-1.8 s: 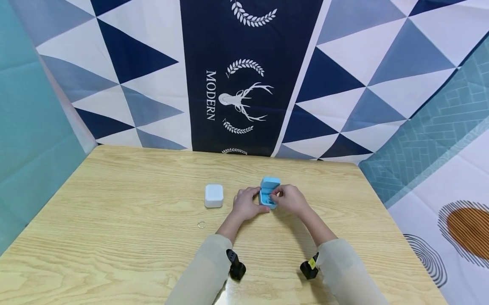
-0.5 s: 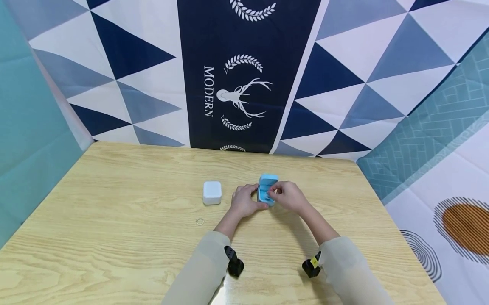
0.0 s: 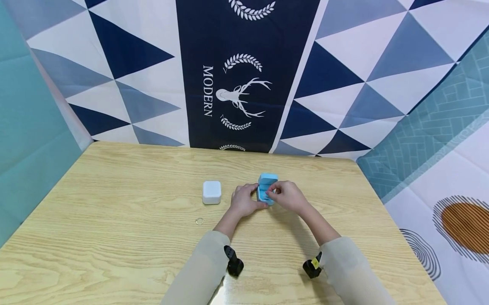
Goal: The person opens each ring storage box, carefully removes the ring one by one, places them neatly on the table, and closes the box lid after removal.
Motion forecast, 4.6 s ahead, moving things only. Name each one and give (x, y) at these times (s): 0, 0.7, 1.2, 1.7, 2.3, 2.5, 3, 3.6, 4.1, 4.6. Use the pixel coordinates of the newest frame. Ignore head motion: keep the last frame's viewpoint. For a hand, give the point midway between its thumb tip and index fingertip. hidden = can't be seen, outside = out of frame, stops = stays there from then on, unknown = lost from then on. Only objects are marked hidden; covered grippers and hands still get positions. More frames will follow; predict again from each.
small silver ring: (267, 196) (266, 197) (265, 198) (265, 200) (265, 202) (265, 203) (264, 204) (262, 207) stops
right hand: (276, 194) (275, 195) (273, 197) (274, 198) (274, 201) (273, 202) (273, 204) (271, 205) (270, 207) (268, 209)

